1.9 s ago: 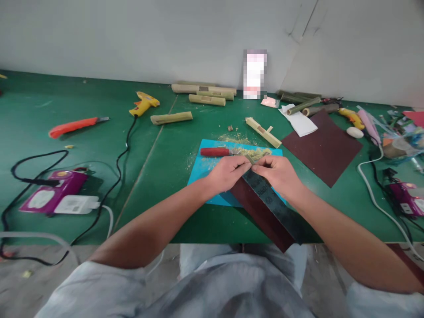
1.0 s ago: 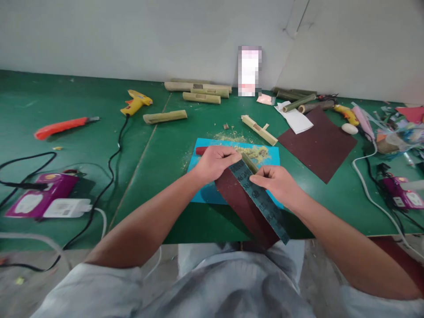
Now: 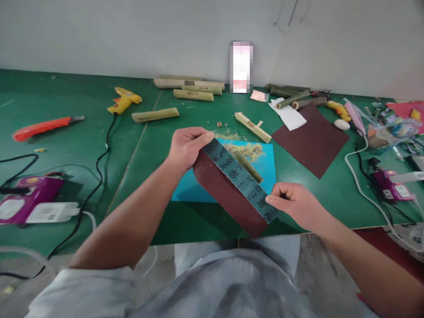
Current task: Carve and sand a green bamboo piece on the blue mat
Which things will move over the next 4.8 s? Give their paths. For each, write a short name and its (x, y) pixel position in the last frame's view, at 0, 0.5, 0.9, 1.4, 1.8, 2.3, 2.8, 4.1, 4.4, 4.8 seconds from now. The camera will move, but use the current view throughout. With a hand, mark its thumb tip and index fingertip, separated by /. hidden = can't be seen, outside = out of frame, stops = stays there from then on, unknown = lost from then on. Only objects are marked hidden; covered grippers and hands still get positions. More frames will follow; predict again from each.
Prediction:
maroon sandpaper sheet: (235, 185) (234, 180) (229, 163) (231, 148) (233, 136) (235, 135) (229, 121) (228, 141) (228, 143) (235, 144)
left hand: (214, 134)/(211, 143) (206, 126)/(204, 136) (212, 130)/(209, 139) (220, 136)/(225, 127) (238, 151)/(235, 140) (233, 148)/(235, 140) (213, 133)/(222, 134) (232, 149)/(234, 164) (234, 152)/(235, 161) (212, 129)/(231, 145)
right hand: (266, 197)/(281, 204) (280, 196)/(292, 207) (248, 181)/(248, 153) unknown

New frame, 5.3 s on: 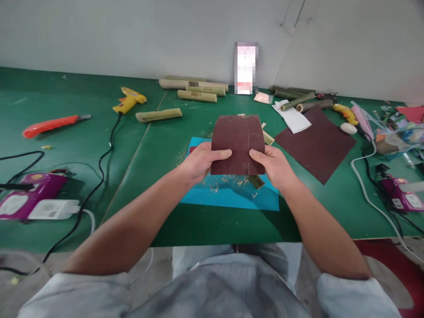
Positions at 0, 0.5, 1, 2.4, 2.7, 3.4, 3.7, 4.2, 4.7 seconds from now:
maroon sandpaper sheet: (238, 145) (235, 146) (238, 150) (196, 156) (176, 162) (194, 147) (200, 143) (224, 103) (249, 106)
narrow maroon sandpaper strip: hidden (260, 147) (263, 155) (272, 148) (264, 155) (286, 144) (285, 141) (288, 129) (270, 140)
left hand: (234, 152)/(236, 149) (236, 158)/(237, 154) (231, 158)/(233, 158) (204, 137)/(207, 137) (190, 118)/(198, 128) unknown
right hand: (249, 150)/(245, 152) (250, 152)/(250, 159) (262, 141)/(257, 142) (266, 148)/(267, 151) (260, 158)/(260, 159) (283, 133)/(285, 139) (286, 129)/(285, 135) (285, 133)/(280, 139) (266, 150)/(268, 157)

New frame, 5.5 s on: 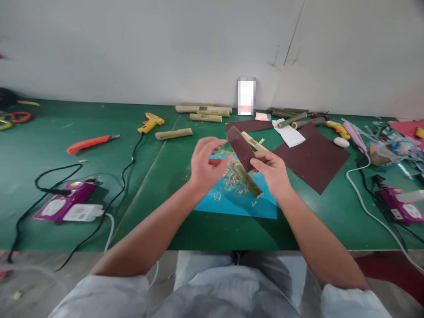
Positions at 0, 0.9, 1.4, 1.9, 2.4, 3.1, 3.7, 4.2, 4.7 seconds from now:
narrow maroon sandpaper strip: (242, 148) (255, 161) (241, 154) (241, 151) (233, 154) (234, 156) (236, 151) stops
left hand: (229, 154)/(223, 140) (246, 205)/(254, 184) (218, 152)/(217, 148) (237, 160)/(235, 146) (229, 162)/(233, 156) (233, 166)/(232, 169) (238, 169)/(230, 159) (236, 167)/(227, 154) (236, 168)/(229, 155)
right hand: (251, 160)/(251, 159) (272, 141)/(258, 143) (275, 145)/(276, 149) (247, 159)/(251, 160) (239, 175)/(236, 163) (244, 162)/(242, 162) (242, 167)/(248, 168) (237, 170)/(243, 172) (238, 168)/(244, 178)

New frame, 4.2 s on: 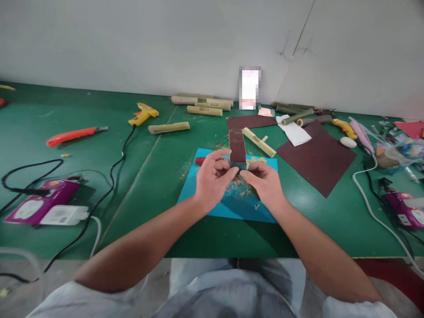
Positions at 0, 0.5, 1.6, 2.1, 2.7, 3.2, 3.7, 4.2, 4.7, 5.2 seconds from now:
narrow maroon sandpaper strip: (237, 149) (241, 149) (241, 158) (244, 158) (239, 157) (236, 158) (238, 164) (237, 164) (231, 163) (240, 159)
left hand: (240, 168)/(230, 153) (239, 169)/(232, 155) (238, 171)/(226, 179) (238, 168)/(230, 181) (239, 172)/(226, 181) (232, 162)/(232, 177) (235, 163)/(229, 172) (239, 174)/(233, 171) (234, 171)/(237, 171) (240, 174)/(240, 176)
right hand: (240, 172)/(247, 173) (241, 170)/(248, 180) (238, 173)/(249, 180) (239, 174)/(251, 182) (241, 173)/(247, 178) (247, 172)/(249, 172) (246, 176)/(245, 172) (247, 174)/(244, 169) (244, 172)/(246, 168) (246, 171)/(251, 166)

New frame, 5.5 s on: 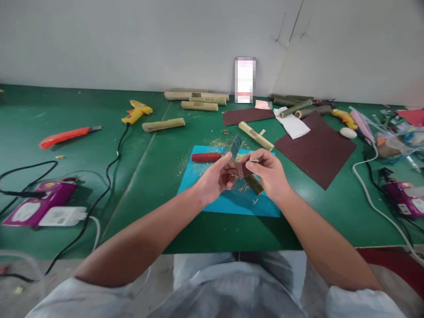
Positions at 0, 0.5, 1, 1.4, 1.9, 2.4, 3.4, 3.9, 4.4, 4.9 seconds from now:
narrow maroon sandpaper strip: (237, 153) (204, 142) (226, 159) (222, 148) (202, 136) (220, 100) (227, 110) stops
small sandpaper piece: hidden hidden hidden hidden (256, 164) (258, 158) (230, 156) (236, 165) (238, 164) (238, 169)
green bamboo piece: (254, 184) (254, 184) (254, 184) (254, 184) (254, 184) (254, 184) (244, 167) (249, 167) (255, 186) (255, 186)
left hand: (232, 152)/(239, 170) (218, 148)/(212, 151) (233, 160)/(227, 170) (235, 162)/(229, 173) (216, 142)/(212, 154) (245, 103)/(242, 118) (225, 158)/(226, 155) (232, 171)/(234, 169) (238, 166)/(234, 165) (239, 173)/(238, 168)
right hand: (246, 164)/(253, 163) (234, 173)/(238, 173) (235, 173)/(239, 180) (233, 178)/(240, 185) (249, 158)/(252, 168) (257, 151)/(258, 161) (239, 174)/(251, 172) (241, 173)/(247, 166) (243, 164)/(243, 161) (239, 173)/(239, 166)

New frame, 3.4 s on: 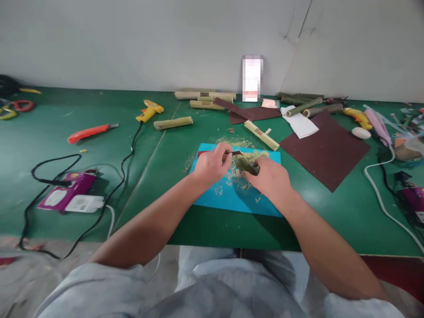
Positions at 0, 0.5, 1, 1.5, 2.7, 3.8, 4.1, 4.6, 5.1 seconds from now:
small sandpaper piece: (234, 154) (240, 163) (241, 161) (240, 166) (241, 165) (238, 166) (237, 157) (240, 160) (242, 164)
green bamboo piece: (247, 165) (252, 166) (252, 179) stops
left hand: (229, 156)/(230, 152) (235, 169)/(237, 167) (241, 164)/(237, 162) (241, 170)/(241, 165) (237, 166)/(236, 161) (242, 169)/(245, 163) (233, 154)/(234, 160) (238, 162)/(240, 160) (239, 165)/(240, 166)
right hand: (242, 171)/(254, 170) (244, 170)/(251, 165) (246, 162)/(246, 159) (241, 171)/(241, 164) (240, 171)/(241, 168) (243, 162)/(250, 172) (245, 162)/(245, 159) (247, 163)/(246, 166) (251, 163)/(251, 167)

